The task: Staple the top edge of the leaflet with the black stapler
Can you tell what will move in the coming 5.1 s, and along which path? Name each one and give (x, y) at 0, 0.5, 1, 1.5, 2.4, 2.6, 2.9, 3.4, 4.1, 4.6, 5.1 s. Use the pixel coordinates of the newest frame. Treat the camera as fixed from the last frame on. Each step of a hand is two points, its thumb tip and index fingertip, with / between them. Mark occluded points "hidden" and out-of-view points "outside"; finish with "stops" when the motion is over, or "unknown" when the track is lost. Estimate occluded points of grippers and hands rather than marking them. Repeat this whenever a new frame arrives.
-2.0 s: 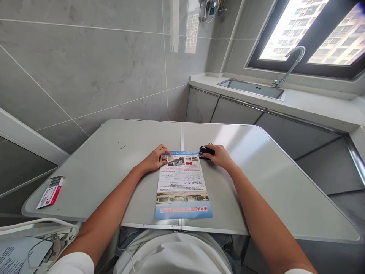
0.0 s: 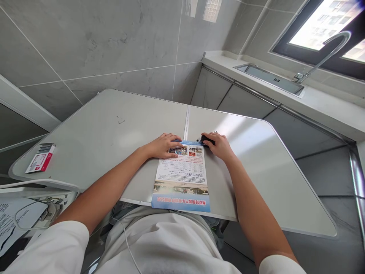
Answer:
black stapler: (206, 140) (205, 140) (205, 139) (218, 132) (204, 162) (209, 163) (209, 170) (209, 170) (184, 176) (160, 157) (150, 152)
blue and white printed leaflet: (182, 174) (181, 173) (180, 173) (180, 171) (209, 176) (213, 176) (213, 176) (211, 180) (192, 185) (168, 166) (159, 162)
left hand: (177, 156)/(184, 149) (177, 156)/(184, 149) (176, 155)/(183, 148) (175, 154)/(182, 147) (159, 133)/(167, 133) (160, 133)/(167, 134) (160, 132)/(166, 133) (161, 132)/(166, 135) (158, 130)/(163, 130) (145, 121)/(144, 117) (146, 125)/(148, 123)
right hand: (205, 140)/(200, 136) (204, 141)/(199, 137) (203, 140)/(199, 137) (217, 138)/(216, 136) (204, 166)/(202, 161) (208, 167)/(207, 162) (221, 143)/(218, 144) (202, 151)/(202, 135) (177, 146)/(178, 132) (164, 126)/(171, 119) (168, 132)/(169, 129)

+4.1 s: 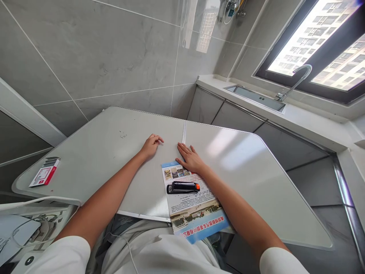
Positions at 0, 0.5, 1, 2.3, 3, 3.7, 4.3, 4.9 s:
black stapler: (184, 187) (161, 169) (151, 165) (151, 165) (151, 165) (175, 162) (180, 161) (180, 160)
blue and white printed leaflet: (191, 198) (167, 178) (159, 175) (156, 174) (158, 172) (184, 172) (188, 174) (188, 174)
left hand: (159, 144)/(163, 143) (146, 136)/(146, 132) (147, 139)/(150, 137) (157, 145)/(160, 145) (156, 142)/(156, 143) (166, 158)/(172, 155) (168, 167)/(171, 161) (167, 168)/(170, 161)
right hand: (176, 159)/(177, 145) (164, 140)/(170, 133) (168, 146)/(169, 142) (175, 154)/(174, 155) (175, 161)/(172, 160) (199, 163)/(195, 163) (184, 165)/(183, 157) (188, 165)/(189, 160)

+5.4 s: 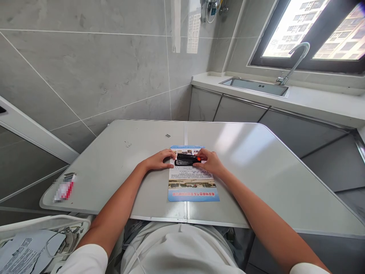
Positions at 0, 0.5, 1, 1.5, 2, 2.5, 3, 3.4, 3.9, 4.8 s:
small staple strips: (168, 135) (168, 135) (168, 135) (168, 135) (168, 135) (168, 135) (168, 135) (168, 135) (168, 135) (215, 141)
left hand: (175, 167)/(176, 162) (175, 167)/(176, 163) (175, 162)/(178, 151) (171, 148)/(177, 150) (166, 151)/(169, 143) (175, 151)/(180, 147) (176, 155)/(183, 147) (177, 152)/(182, 149) (176, 154)/(184, 145) (167, 140)/(172, 136)
right hand: (193, 164)/(196, 157) (194, 163)/(197, 160) (189, 160)/(188, 155) (192, 160)/(184, 159) (188, 167)/(191, 163) (182, 169)/(175, 159) (182, 167)/(173, 157) (182, 165)/(174, 155) (186, 161)/(177, 153) (215, 147)/(212, 146)

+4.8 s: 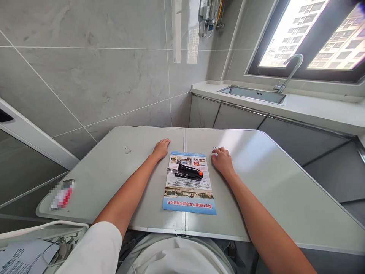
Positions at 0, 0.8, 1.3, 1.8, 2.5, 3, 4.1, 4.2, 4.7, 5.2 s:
black stapler: (189, 173) (189, 173) (190, 172) (189, 172) (187, 171) (188, 171) (186, 172) (188, 165) (212, 156) (207, 158)
blue and white printed leaflet: (188, 181) (189, 181) (189, 181) (189, 181) (189, 181) (189, 181) (189, 181) (189, 181) (183, 185) (180, 190)
left hand: (167, 146)/(171, 143) (167, 156)/(172, 157) (173, 171)/(175, 170) (175, 173)/(175, 173) (175, 172)/(176, 172) (175, 173)/(176, 172) (177, 171)/(176, 168) (176, 167)/(177, 163) (177, 170)/(181, 162) (179, 173)/(184, 160)
right hand: (214, 155)/(212, 153) (209, 154)/(205, 153) (200, 160)/(195, 161) (197, 159)/(194, 158) (185, 176)/(181, 165) (186, 176)/(182, 166) (185, 173)/(182, 167) (190, 166)/(187, 160) (213, 156)/(210, 152) (207, 158)/(204, 154)

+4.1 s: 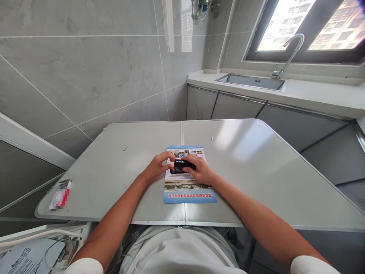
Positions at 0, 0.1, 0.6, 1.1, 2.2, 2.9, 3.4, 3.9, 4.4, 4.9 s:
black stapler: (184, 165) (186, 158) (210, 148) (205, 150) (200, 152) stops
blue and white printed leaflet: (188, 174) (188, 174) (182, 178) (179, 183) (180, 184) stops
left hand: (175, 165)/(174, 162) (174, 161)/(174, 157) (176, 164)/(179, 155) (177, 166)/(182, 153) (176, 168)/(179, 159) (177, 169)/(180, 159) (177, 169)/(179, 160) (177, 169)/(179, 159) (178, 170)/(181, 160) (178, 170)/(182, 161)
right hand: (183, 166)/(180, 161) (187, 159)/(185, 153) (211, 147)/(208, 144) (205, 150)/(202, 146) (199, 154)/(191, 153) (195, 155)/(188, 153) (193, 153)/(186, 150) (204, 153)/(197, 145) (203, 152)/(196, 144) (201, 152)/(194, 145)

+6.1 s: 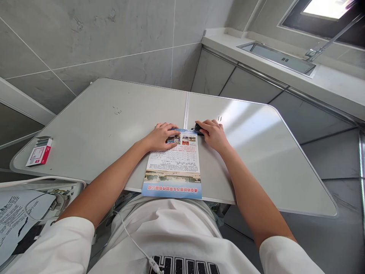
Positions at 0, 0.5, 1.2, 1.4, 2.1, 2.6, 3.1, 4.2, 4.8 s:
black stapler: (200, 129) (198, 129) (213, 123) (191, 133) (220, 144) (221, 145) (207, 152) (157, 131) (157, 131)
blue and white printed leaflet: (174, 161) (174, 161) (175, 161) (176, 162) (216, 159) (216, 158) (208, 170) (152, 145) (153, 144)
left hand: (176, 144)/(182, 136) (176, 145)/(181, 136) (176, 144)/(181, 135) (174, 135)/(177, 130) (160, 124)/(165, 124) (156, 117)/(159, 119) (158, 118)/(160, 120) (144, 120)/(148, 119) (143, 118)/(147, 116)
right hand: (203, 129)/(194, 123) (199, 129)/(192, 129) (214, 128)/(215, 123) (192, 137)/(194, 132) (219, 149)/(218, 143) (213, 130)/(214, 122) (192, 142)/(185, 128) (151, 120)/(150, 112) (173, 122)/(172, 120)

